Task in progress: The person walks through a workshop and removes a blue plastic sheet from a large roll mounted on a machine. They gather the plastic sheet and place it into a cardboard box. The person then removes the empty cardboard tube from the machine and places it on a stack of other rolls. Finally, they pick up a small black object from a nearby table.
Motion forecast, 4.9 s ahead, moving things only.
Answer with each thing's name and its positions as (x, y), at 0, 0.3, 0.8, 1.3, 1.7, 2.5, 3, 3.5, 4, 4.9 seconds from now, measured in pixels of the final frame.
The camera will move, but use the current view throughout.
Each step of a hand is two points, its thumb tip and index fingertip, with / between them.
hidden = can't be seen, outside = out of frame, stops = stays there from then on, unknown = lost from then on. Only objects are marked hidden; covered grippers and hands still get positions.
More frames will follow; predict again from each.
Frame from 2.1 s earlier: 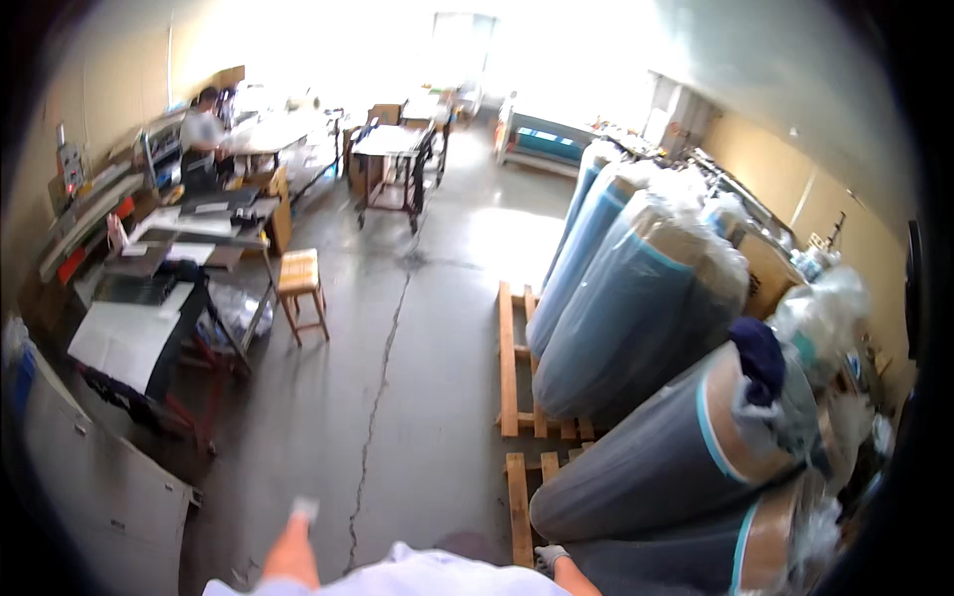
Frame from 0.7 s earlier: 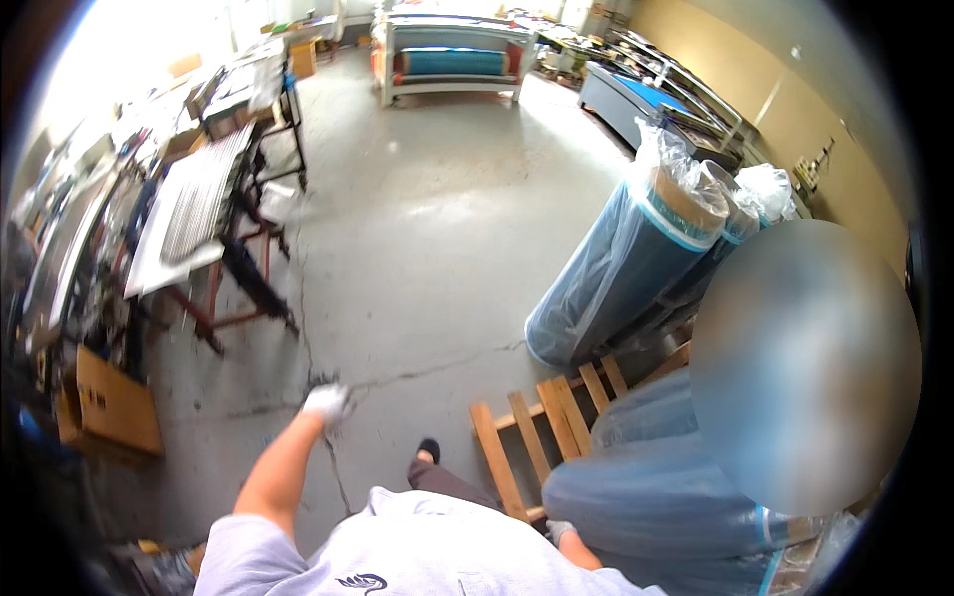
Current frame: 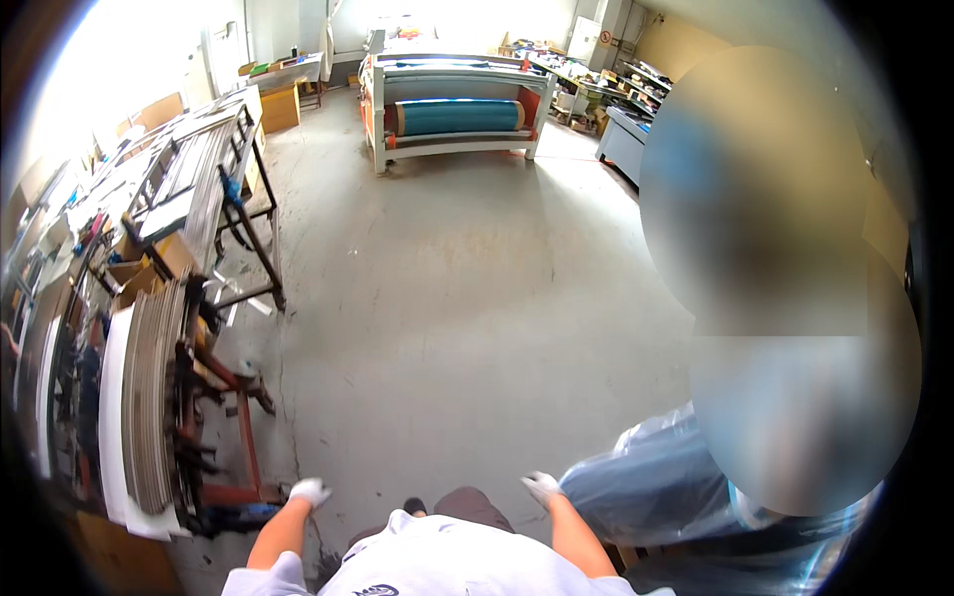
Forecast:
blue plastic sheet: (459, 116) (459, 116) (459, 116) (459, 116) (459, 116) (482, 114) stops
large brown cardboard tube: (459, 116) (459, 116) (459, 116) (459, 116) (459, 116) (484, 114) stops
left hand: (331, 492)/(322, 490) (389, 284)/(387, 282) (340, 316)/(329, 328) (427, 127)/(425, 130) (422, 136)/(418, 140) (480, 106)/(474, 99) (481, 117)/(476, 106) (475, 104)/(469, 97) unknown
right hand: (520, 479)/(525, 477) (556, 459)/(556, 467) (485, 229)/(488, 233) (518, 226)/(518, 232) (507, 155)/(510, 162) (520, 121)/(522, 126) (518, 104)/(524, 106) (518, 120)/(521, 124) (505, 111)/(507, 106) (511, 115)/(514, 111)

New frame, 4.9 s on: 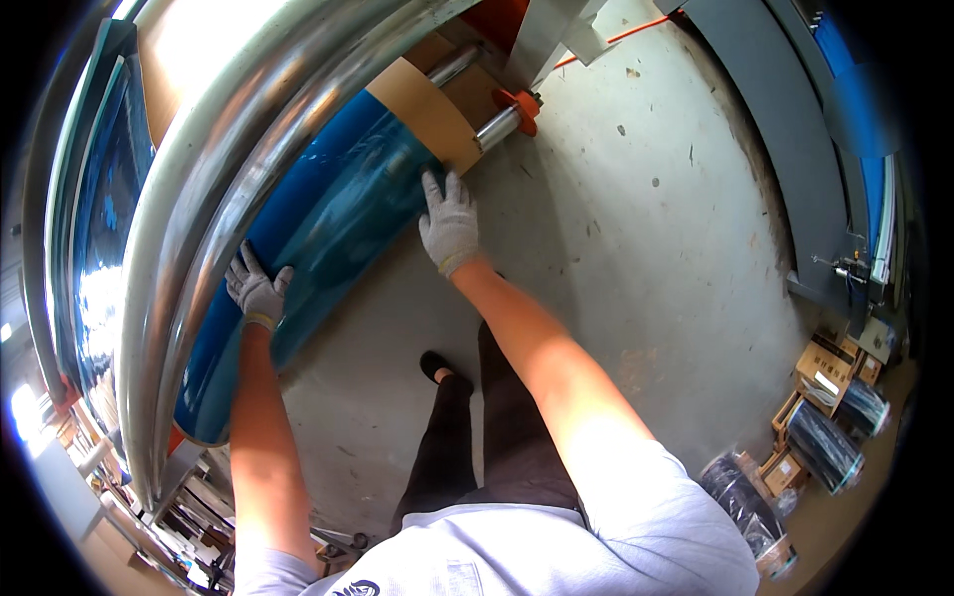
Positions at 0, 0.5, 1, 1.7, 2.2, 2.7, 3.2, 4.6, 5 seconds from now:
blue plastic sheet: (316, 235) (326, 254) (290, 302) (246, 330) (272, 331) (302, 262) (306, 229) stops
large brown cardboard tube: (319, 231) (328, 249) (285, 306) (240, 342) (262, 342) (297, 267) (308, 226) (312, 234) (312, 234)
left hand: (290, 266)/(240, 242) (278, 251)/(255, 244) (302, 260)/(286, 243) (226, 415)/(204, 417) (227, 415)/(198, 414) (262, 331)/(216, 309) (283, 310)/(228, 268) (295, 315)/(235, 278) unknown
right hand: (423, 209)/(431, 169) (402, 223)/(402, 177) (405, 245)/(389, 209) (259, 342)/(227, 295) (274, 343)/(239, 306) (302, 369)/(280, 343) (407, 192)/(444, 151) (427, 151)/(432, 152) (430, 160)/(440, 150)

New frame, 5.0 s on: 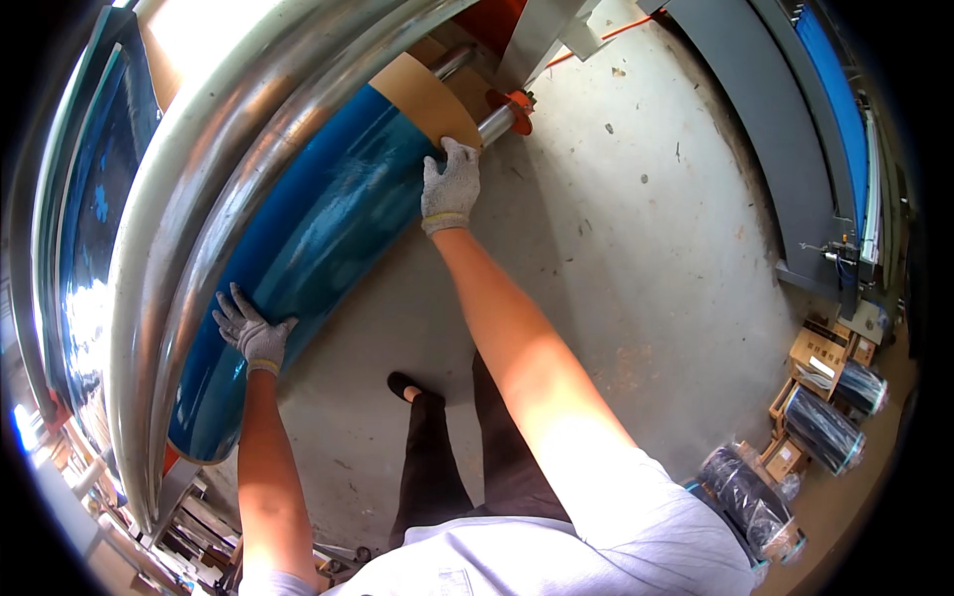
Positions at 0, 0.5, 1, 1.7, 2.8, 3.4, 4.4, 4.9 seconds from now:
blue plastic sheet: (306, 238) (306, 238) (306, 243) (304, 244) (301, 245) (301, 245) (300, 275) (296, 303)
right hand: (432, 156)/(441, 146) (429, 162)/(433, 153) (431, 153)/(437, 151) (436, 159)/(443, 153) (430, 163)/(435, 160) (433, 153)/(436, 158) (394, 183)/(406, 201) (453, 145)/(454, 150)

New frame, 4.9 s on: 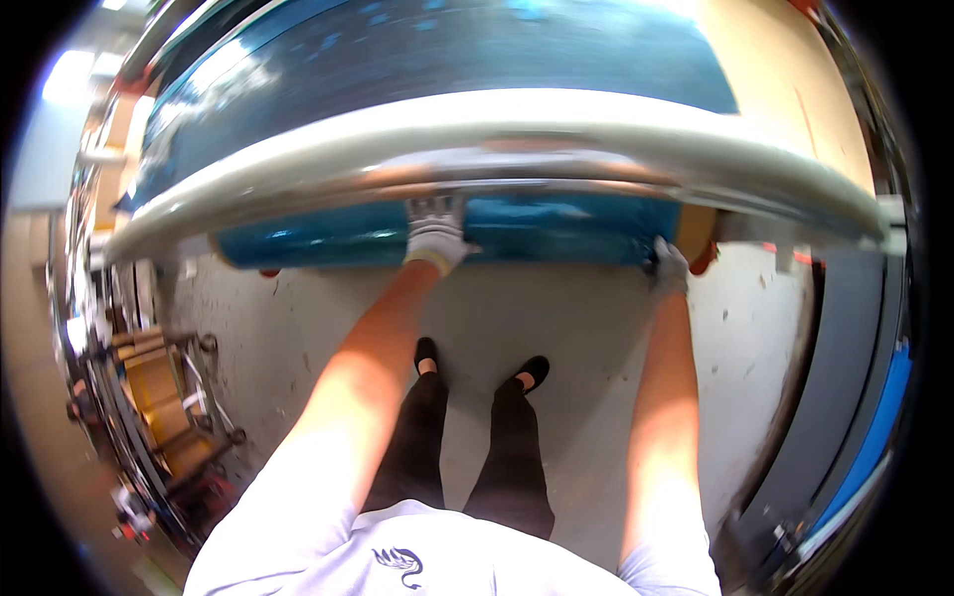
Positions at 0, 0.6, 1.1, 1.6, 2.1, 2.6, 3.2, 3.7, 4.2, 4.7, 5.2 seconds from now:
blue plastic sheet: (455, 232) (362, 210) (328, 221) (302, 228) (300, 229) (309, 231) (299, 229) (351, 230) (448, 219) (512, 216) (504, 223)
large brown cardboard tube: (459, 229) (366, 209) (331, 218) (314, 222) (314, 223) (327, 223) (322, 217) (382, 220) (455, 212) (489, 214) (478, 229)
left hand: (478, 251)/(457, 185) (381, 274)/(353, 234) (269, 287)/(256, 287) (238, 277)/(218, 257) (244, 260)/(221, 248) (274, 293)/(248, 283) (269, 268)/(240, 253) (267, 258)/(238, 240) (388, 234)/(358, 187) (476, 239)/(447, 168) (484, 244)/(444, 183)
right hand: (655, 235)/(651, 239) (564, 236)/(591, 203) (370, 224)/(375, 157) (381, 158)/(413, 145) (377, 174)/(397, 147) (384, 266)/(375, 225) (357, 240)/(347, 194) (363, 218)/(382, 181) (512, 275)/(513, 234) (631, 216)/(657, 195) (642, 213)/(642, 217)

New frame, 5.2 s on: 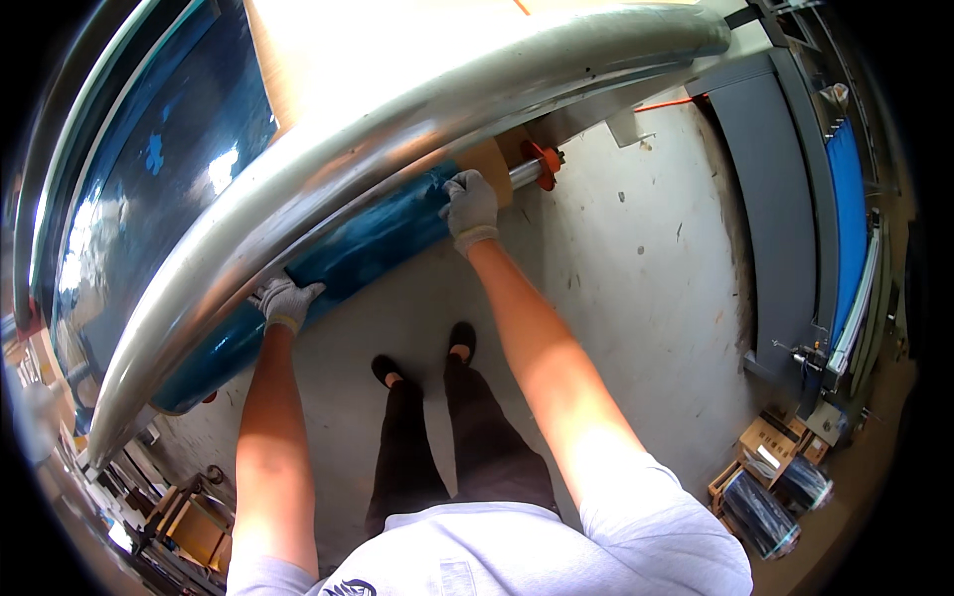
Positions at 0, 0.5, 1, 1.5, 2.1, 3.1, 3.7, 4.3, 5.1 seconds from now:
blue plastic sheet: (320, 268) (321, 276) (326, 273) (298, 286) (302, 288) (279, 311) (233, 338) (206, 370) (214, 370)
large brown cardboard tube: (328, 262) (328, 262) (328, 262) (328, 262) (328, 262) (280, 291) (233, 331) stops
left hand: (323, 289)/(267, 255) (333, 289)/(273, 260) (343, 295)/(285, 265) (369, 282)/(333, 235) (363, 336)/(331, 306) (324, 354)/(326, 351) (299, 403)/(302, 396) (177, 412)/(169, 408) (189, 377)/(187, 367)
right hand: (446, 182)/(449, 185) (442, 191)/(448, 194) (438, 204)/(439, 219) (511, 268)/(508, 257) (423, 224)/(423, 221) (403, 273)/(397, 238) (243, 378)/(233, 360) (198, 395)/(195, 379) (184, 382)/(188, 377)

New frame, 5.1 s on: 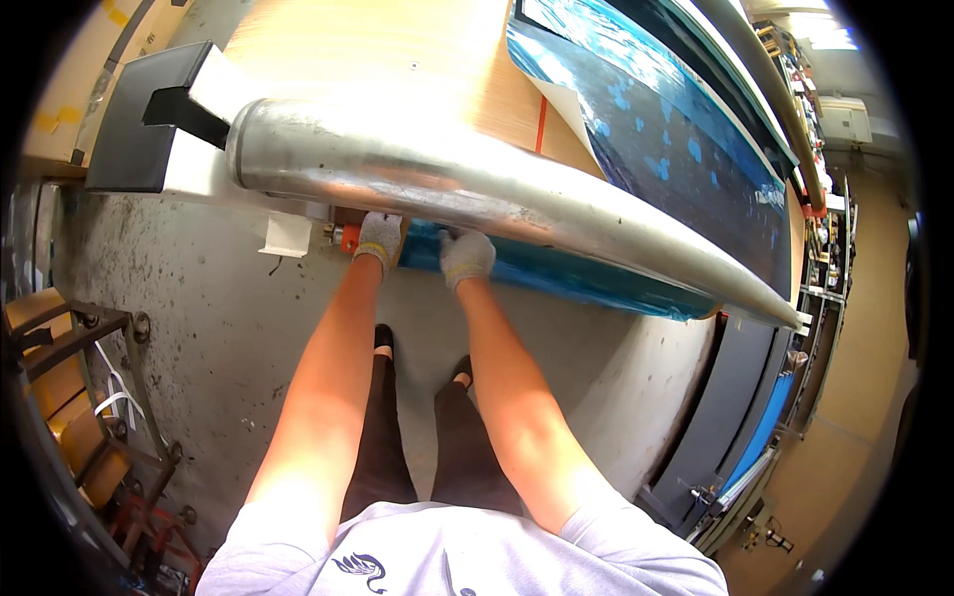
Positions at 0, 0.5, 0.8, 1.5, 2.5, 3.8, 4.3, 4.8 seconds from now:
blue plastic sheet: (559, 276) (521, 292) (540, 303) (571, 339) (574, 470) outside (574, 534) outside
large brown cardboard tube: (559, 265) (552, 268) (567, 262) (592, 258) (612, 322) (604, 444) (619, 428) (619, 428)
left hand: (393, 224)/(393, 209) (442, 331)/(426, 309) (445, 345)/(437, 345) (430, 440)/(429, 428) (560, 531)/(556, 528) outside (390, 589)/(384, 581) outside
right hand: (442, 234)/(450, 235) (452, 329)/(445, 329) (525, 360)/(512, 367) (602, 391)/(601, 391) (561, 509)/(562, 493) outside/(497, 578) outside outside/(621, 592)

